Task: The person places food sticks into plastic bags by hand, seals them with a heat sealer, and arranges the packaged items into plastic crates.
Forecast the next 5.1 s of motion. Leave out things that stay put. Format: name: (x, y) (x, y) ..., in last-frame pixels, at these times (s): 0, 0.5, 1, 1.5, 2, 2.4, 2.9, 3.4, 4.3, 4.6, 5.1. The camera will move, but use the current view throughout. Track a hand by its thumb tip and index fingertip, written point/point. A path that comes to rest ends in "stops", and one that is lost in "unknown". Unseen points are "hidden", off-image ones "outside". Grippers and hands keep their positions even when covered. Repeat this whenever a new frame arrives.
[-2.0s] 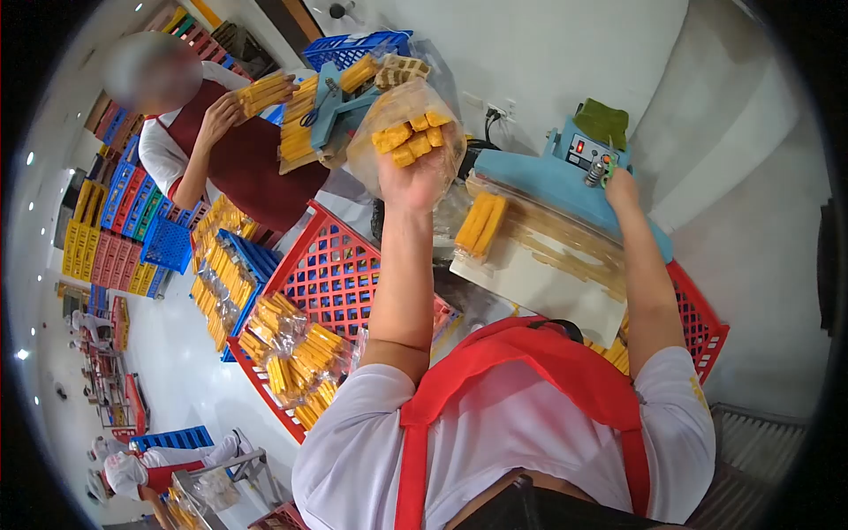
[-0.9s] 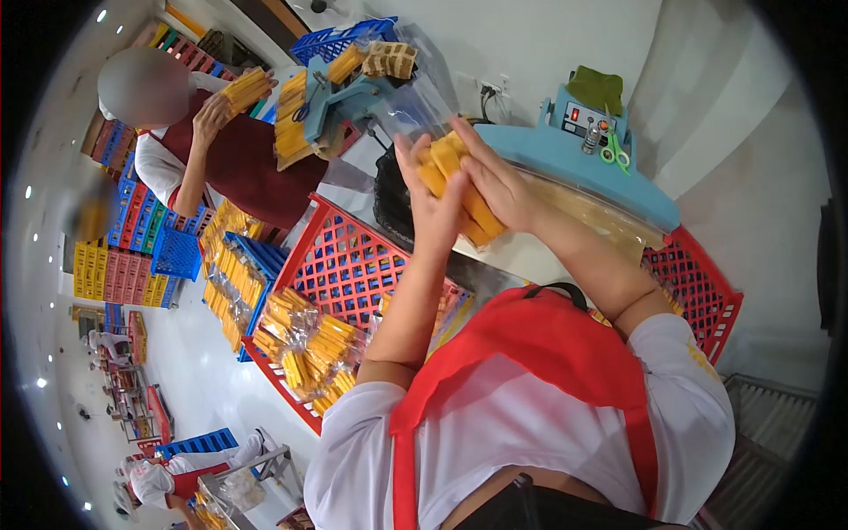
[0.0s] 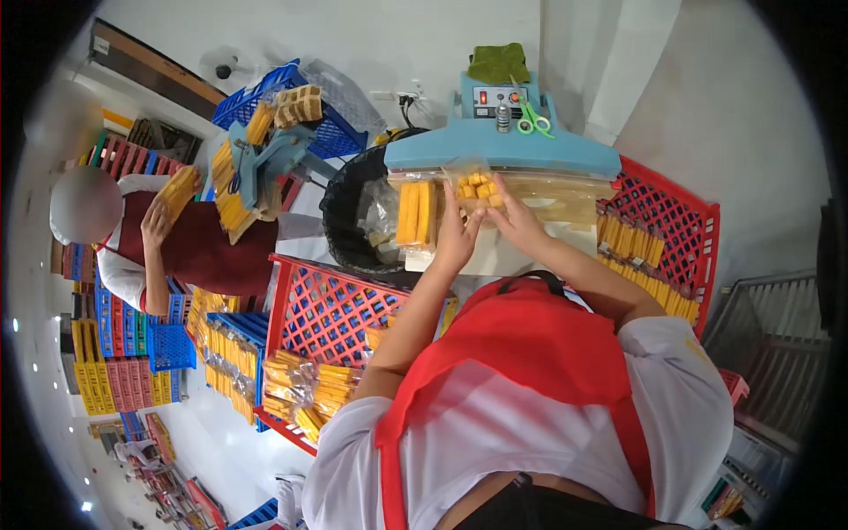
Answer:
clear bag of yellow sticks: (476, 192) (494, 194) (501, 216) (508, 239) (507, 239) (506, 242) (511, 245) (513, 243) (502, 220) (496, 219) (454, 213)
left hand: (480, 210)/(448, 181) (472, 189)/(474, 181) (481, 180)/(487, 182) (484, 197)/(484, 193) (487, 200)/(490, 194) (494, 208)/(498, 202) (502, 207)/(505, 203) (506, 203)/(508, 199) (493, 179)/(485, 178) (482, 186)/(470, 182) (445, 247)/(441, 219)
right hand: (492, 209)/(498, 175) (509, 187)/(504, 183) (509, 186)/(507, 186) (513, 196)/(518, 188) (511, 195)/(510, 192) (511, 193)/(514, 191) (520, 190)/(522, 181) (519, 203)/(516, 207) (510, 191)/(509, 191) (504, 189)/(504, 187) (465, 184)/(466, 184)

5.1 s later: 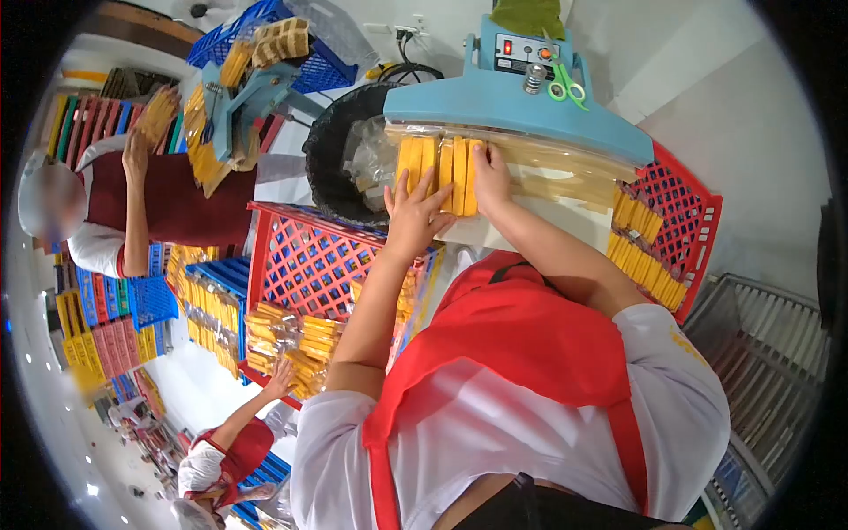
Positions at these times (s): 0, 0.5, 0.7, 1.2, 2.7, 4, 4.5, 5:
labeled clear bag of yellow sticks: hidden hidden hidden (382, 283) (334, 186) (366, 159) (547, 160) (554, 179)
left hand: (450, 219)/(449, 186) (447, 221)/(447, 188) (438, 221)/(430, 185) (422, 297)/(405, 283) (224, 310)/(218, 247) (327, 195)/(341, 164) (562, 178)/(550, 137) (562, 182)/(565, 172)
right hand: (478, 147)/(478, 145) (484, 151)/(477, 150) (507, 164)/(501, 164) (481, 235)/(481, 237) (369, 245)/(333, 225) (342, 183)/(326, 128) (586, 188)/(597, 158) (606, 191)/(598, 187)

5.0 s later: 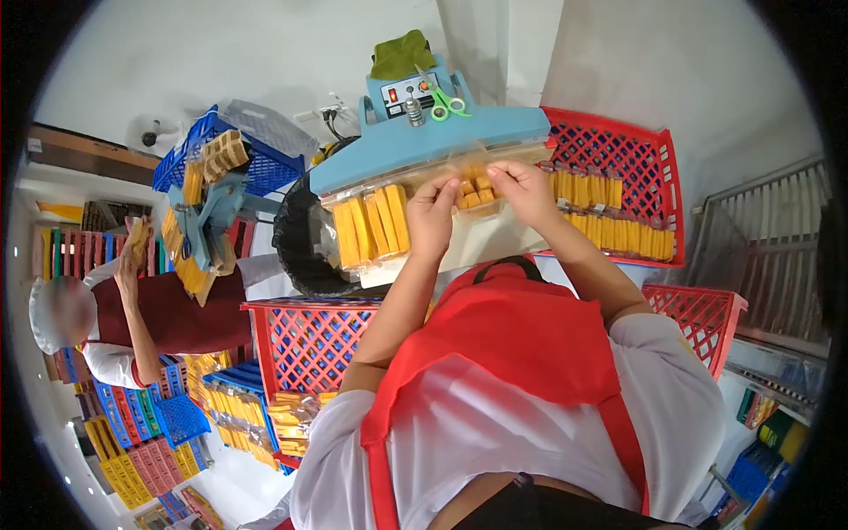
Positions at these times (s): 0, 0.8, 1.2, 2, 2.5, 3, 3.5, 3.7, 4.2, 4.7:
labeled clear bag of yellow sticks: (474, 188) (486, 221) (489, 224) (491, 223) (496, 231) (506, 228) (509, 223) (511, 221) (492, 199) (447, 201)
left hand: (454, 185)/(455, 176) (461, 194)/(463, 191) (466, 196)/(468, 194) (468, 180)/(463, 174) (481, 199)/(493, 190) (494, 194)/(500, 182) (495, 186)/(497, 183) (496, 190)/(495, 184) (477, 163)/(467, 160) (455, 236)/(444, 210)
right hand: (494, 174)/(489, 174) (494, 185)/(496, 181) (500, 190)/(507, 179) (498, 179)/(499, 158) (500, 184)/(499, 166) (510, 191)/(506, 194) (517, 183)/(514, 188) (518, 177)/(516, 181) (496, 168)/(498, 162) (447, 178)/(455, 169)

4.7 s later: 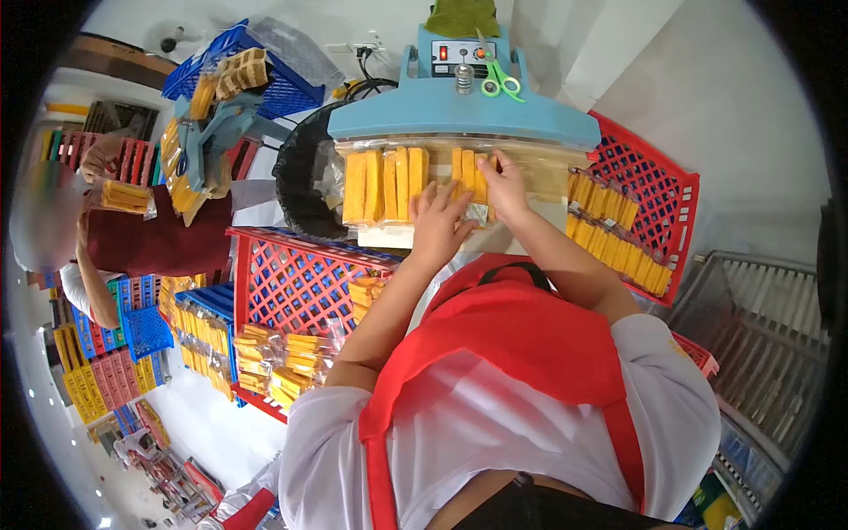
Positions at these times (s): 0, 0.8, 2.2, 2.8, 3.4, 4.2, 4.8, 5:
labeled clear bag of yellow sticks: (473, 183) (449, 185) stops
clear bag of yellow sticks: hidden (338, 317) (284, 314) (220, 240) (230, 199) (259, 183) (433, 93) (501, 93)
left hand: (472, 223)/(468, 193) (440, 236)/(429, 210) (256, 294)/(272, 299) (148, 283)/(147, 240) (230, 194)/(191, 156) (250, 153)/(271, 122) (396, 86)/(391, 52) (461, 83)/(454, 48)
right hand: (479, 158)/(489, 150) (460, 155)/(457, 155) (380, 272)/(371, 263) (302, 175)/(266, 191) (328, 173)/(308, 125) (247, 116)/(254, 114) (492, 46)/(435, 43) (543, 59)/(494, 50)

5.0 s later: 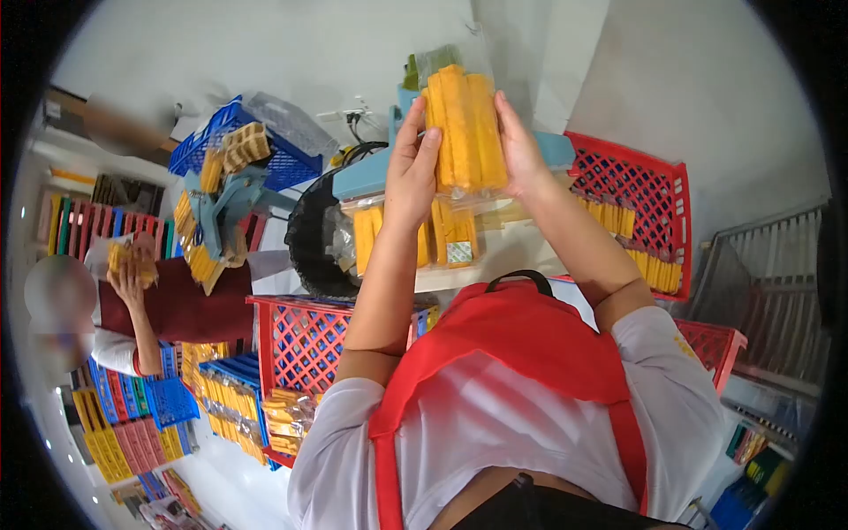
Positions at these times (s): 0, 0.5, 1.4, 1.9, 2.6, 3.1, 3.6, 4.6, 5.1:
clear bag of yellow sticks: (464, 131) (542, 180) (556, 217) (550, 238) (551, 241) (553, 243) (560, 240) (542, 214) (503, 221)
left hand: (435, 131)/(425, 103) (529, 192)/(513, 165) (535, 207)/(538, 209) (537, 200)/(540, 201) (540, 200)/(547, 195) (548, 213)/(553, 205) (555, 207)/(557, 196) (522, 183)/(510, 180) (457, 296)/(457, 288)
right hand: (498, 95)/(458, 98) (546, 188)/(559, 161) (568, 207)/(565, 209) (557, 205)/(557, 201) (560, 200)/(556, 194) (562, 198)/(558, 185) (564, 207)/(559, 209) (543, 193)/(536, 188) (510, 194)/(508, 189)

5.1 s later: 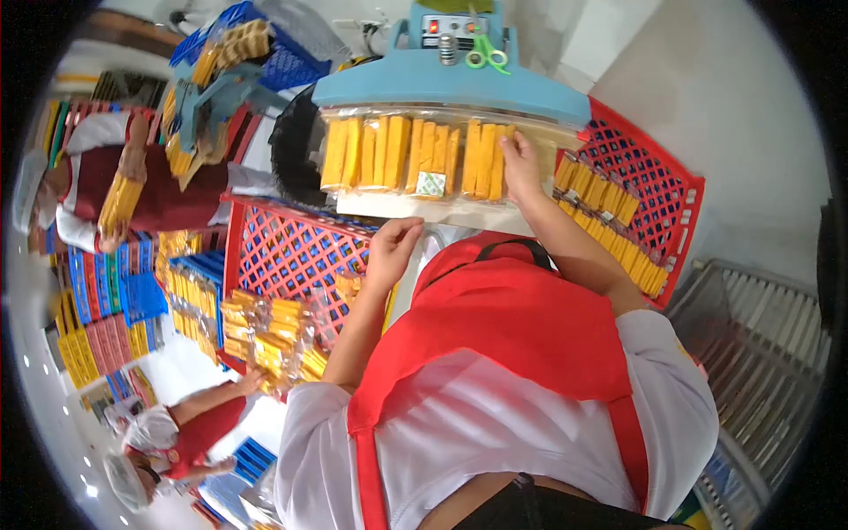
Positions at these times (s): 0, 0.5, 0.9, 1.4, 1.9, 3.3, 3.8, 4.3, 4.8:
clear bag of yellow sticks: (486, 162) (471, 172) stops
clear bag of yellow sticks: (348, 288) (348, 288) (348, 288) (348, 288) (337, 285) (226, 308) (245, 300) (236, 290) (255, 237)
left hand: (417, 230)/(419, 222) (427, 336)/(427, 337) (426, 360)/(426, 364) (380, 327)/(372, 319) (350, 300)/(351, 300) (193, 361)/(187, 338) (204, 348)/(202, 324) (195, 345)/(193, 316) (225, 287)/(189, 251)
right hand: (505, 137)/(506, 132) (502, 134)/(496, 134) (526, 132)/(524, 132) (437, 192)/(437, 194) (364, 269)/(363, 264) (200, 337)/(186, 308) (178, 322)/(171, 304) (191, 294)/(192, 304) (249, 274)/(240, 249)

